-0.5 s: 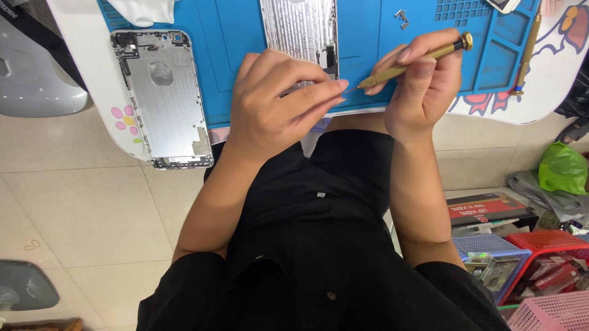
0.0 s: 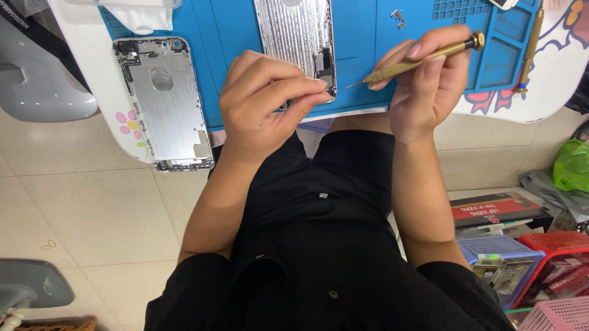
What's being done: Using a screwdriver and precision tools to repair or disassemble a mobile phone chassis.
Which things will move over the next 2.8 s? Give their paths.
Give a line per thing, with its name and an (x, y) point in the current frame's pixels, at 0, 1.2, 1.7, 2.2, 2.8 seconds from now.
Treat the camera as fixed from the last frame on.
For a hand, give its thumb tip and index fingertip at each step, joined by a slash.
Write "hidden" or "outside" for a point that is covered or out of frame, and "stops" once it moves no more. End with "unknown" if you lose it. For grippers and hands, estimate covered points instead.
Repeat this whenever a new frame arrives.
gold precision screwdriver: (421, 61) (402, 79) stops
right hand: (432, 60)/(421, 51) (397, 77)/(399, 68) stops

